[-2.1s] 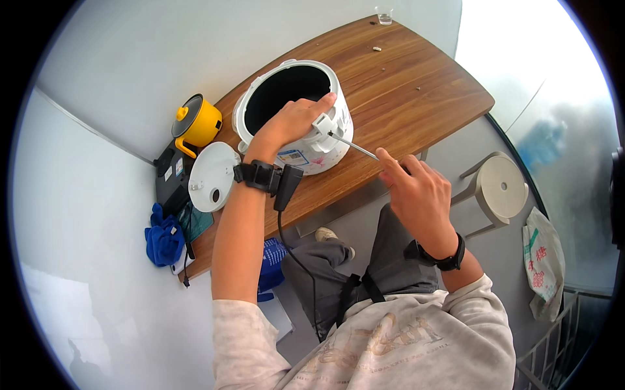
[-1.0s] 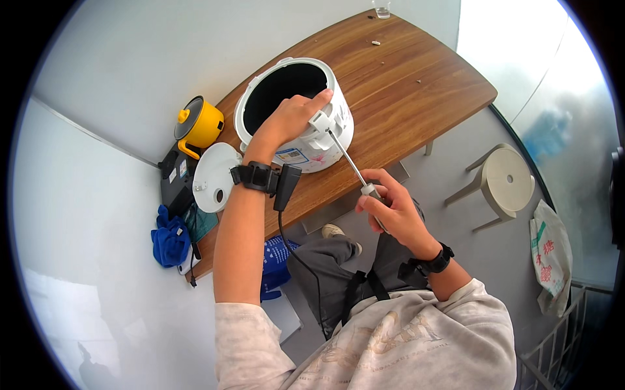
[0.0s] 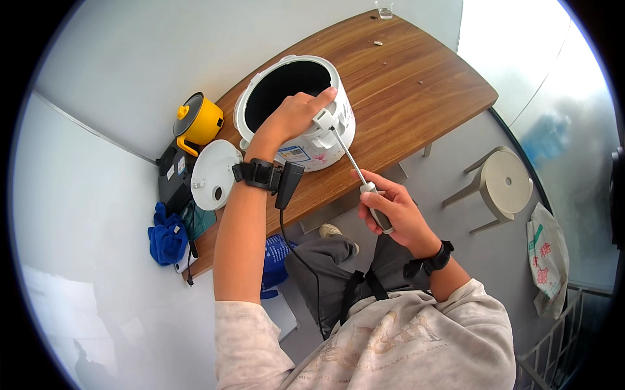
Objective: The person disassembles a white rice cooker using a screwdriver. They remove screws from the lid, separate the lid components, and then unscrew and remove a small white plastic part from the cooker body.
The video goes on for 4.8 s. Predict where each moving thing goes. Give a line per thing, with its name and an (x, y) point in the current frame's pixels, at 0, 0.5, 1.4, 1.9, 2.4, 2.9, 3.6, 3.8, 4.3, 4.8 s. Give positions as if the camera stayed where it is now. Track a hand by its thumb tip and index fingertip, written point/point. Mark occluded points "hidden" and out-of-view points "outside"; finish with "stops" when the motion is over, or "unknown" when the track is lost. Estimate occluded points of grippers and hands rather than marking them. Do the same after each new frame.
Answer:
gray-handled screwdriver: (365, 184) (373, 160) (389, 178) (375, 179) (370, 179) (373, 178) (373, 178) (374, 177) (383, 150) (387, 165)
left hand: (335, 90)/(320, 121) (324, 105)/(328, 101) (328, 90)/(315, 119) (331, 90)/(316, 122) (330, 89)/(318, 122) (334, 89)/(320, 123) (334, 89)/(321, 123) (332, 88)/(320, 122) (335, 95)/(321, 120) (336, 94)/(322, 120)
right hand: (366, 192)/(352, 173) (380, 178)/(372, 155) (384, 187)/(378, 176) (380, 181)/(363, 179) (376, 181)/(363, 179) (378, 183)/(366, 178) (376, 182)/(366, 178) (378, 183)/(371, 175) (404, 169)/(391, 149) (392, 177)/(389, 159)

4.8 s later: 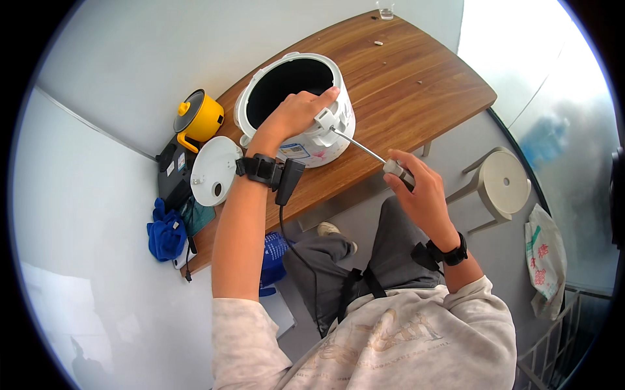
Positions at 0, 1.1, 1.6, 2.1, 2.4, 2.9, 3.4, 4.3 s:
gray-handled screwdriver: (386, 163) (371, 176) (371, 176) (370, 176) (373, 174) (382, 146) (373, 170) (376, 153)
left hand: (336, 92)/(322, 118) (334, 90)/(320, 117) (336, 88)/(324, 117) (326, 101)/(335, 97) (321, 106)/(338, 93) (326, 99)/(332, 101) (332, 87)/(322, 117) (335, 88)/(322, 117)
right hand: (390, 175)/(388, 157) (382, 174)/(364, 185) (382, 174)/(364, 184) (380, 174)/(363, 184) (376, 179)/(368, 172) (405, 163)/(389, 142) (377, 173)/(363, 173) (391, 171)/(383, 152)

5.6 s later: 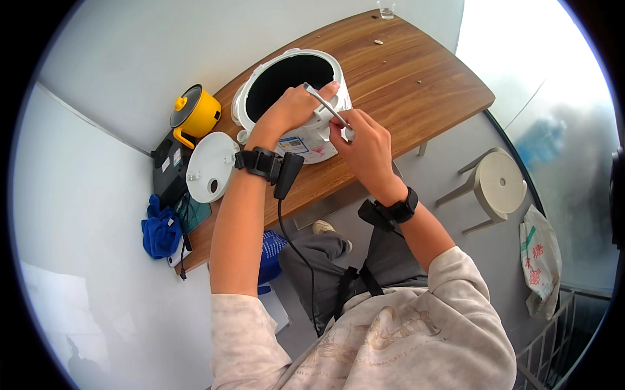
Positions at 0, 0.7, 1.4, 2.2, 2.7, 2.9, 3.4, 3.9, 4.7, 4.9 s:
gray-handled screwdriver: (344, 123) (348, 123) (347, 124) (347, 127) (345, 125) (341, 129) (346, 126) (345, 125) (395, 125) (409, 135)
small screw: hidden (330, 122) (331, 120) hidden hidden hidden hidden hidden (377, 130) (393, 139)
right hand: (331, 127)/(338, 121) (329, 126)/(338, 122) (332, 126)/(337, 120) (333, 129)/(338, 122) (331, 126)/(337, 119) (331, 127)/(337, 120) (329, 126)/(339, 122) (332, 128)/(338, 120) (381, 131)/(384, 131) (396, 139)/(399, 140)

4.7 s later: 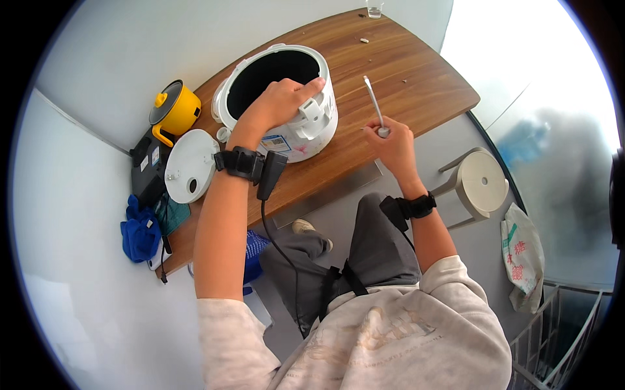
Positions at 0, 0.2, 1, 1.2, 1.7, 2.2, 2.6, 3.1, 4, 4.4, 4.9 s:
gray-handled screwdriver: (382, 124) (395, 134) (406, 104) (398, 106) (400, 100) stops
white rice cooker body: (277, 101) (277, 101) (277, 101) (277, 101) (277, 101) (277, 101) (277, 101) (277, 101) (277, 101) (285, 83) (295, 47)
small white plastic latch cover: (311, 118) (311, 118) (311, 118) (311, 118) (311, 118) (312, 120) (343, 137) (381, 124) stops
small screw: (362, 129) (377, 138) (386, 119) (386, 119) (386, 119) (386, 119) hidden hidden hidden hidden hidden
left hand: (321, 80)/(305, 107) (319, 74)/(304, 104) (316, 79)/(308, 95) (317, 78)/(304, 99) (316, 78)/(300, 102) (316, 77)/(309, 93) (316, 76)/(307, 93) (316, 77)/(303, 96) (283, 124)/(260, 99) (295, 105)/(278, 90) (293, 54)/(282, 42)
right hand: (366, 129)/(370, 130) (381, 138)/(384, 139) (405, 116)/(405, 105) (408, 115)/(400, 101) (379, 110)/(383, 87) (296, 134)/(328, 95) (341, 148)/(358, 109) (382, 135)/(394, 110) (376, 133)/(389, 107) (379, 134)/(386, 108) (380, 136)/(384, 110)

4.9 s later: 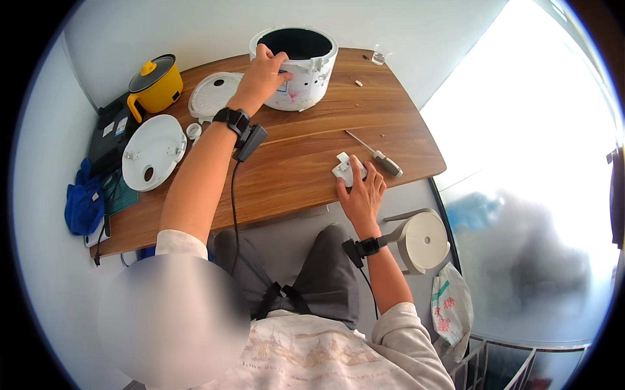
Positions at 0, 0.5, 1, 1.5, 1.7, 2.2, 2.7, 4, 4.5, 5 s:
gray-handled screwdriver: (375, 153) (375, 153) (375, 153) (375, 153) (375, 153) (375, 153) (377, 151) (301, 176) stops
round white lid shell with hole: (154, 152) (154, 152) (154, 152) (150, 147) (146, 145) (237, 197) (245, 192) (249, 189) (246, 191) (245, 192)
left hand: (290, 75)/(284, 59) (251, 123)/(250, 98) (130, 191)/(133, 188) (136, 172)/(144, 166) (129, 177)/(138, 170) (195, 199)/(207, 194) (206, 195)/(217, 189) (215, 200)/(214, 184) (231, 227)/(230, 217) (231, 227)/(230, 225)
right hand: (342, 180)/(354, 157) (343, 178)/(354, 155) (347, 177)/(356, 153) (346, 176)/(362, 152) (346, 175)/(362, 152) (379, 161)/(386, 141) (387, 159)/(388, 149) (296, 184)/(297, 175) (296, 184)/(298, 177) (296, 183)/(299, 182)

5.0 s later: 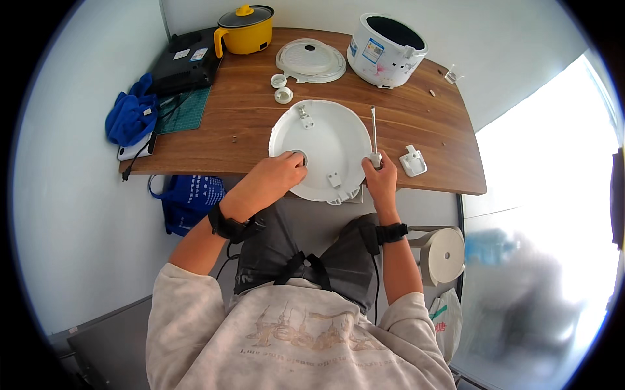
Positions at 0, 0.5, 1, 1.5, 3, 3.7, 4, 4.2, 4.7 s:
gray-handled screwdriver: (376, 153) (371, 154) (369, 156) (365, 158) (365, 157) (368, 162) (371, 164) stops
round white lid shell with hole: (320, 151) (319, 152) (315, 152) (314, 151) (312, 154) (314, 163) (318, 171) stops
left hand: (297, 178)/(296, 176) (298, 136)/(298, 133) (298, 127)/(302, 122) (303, 124)/(305, 121) (308, 129)/(298, 111) (301, 137)/(295, 122) (298, 150)/(291, 135) (300, 152)/(293, 137) (302, 152)/(298, 137)

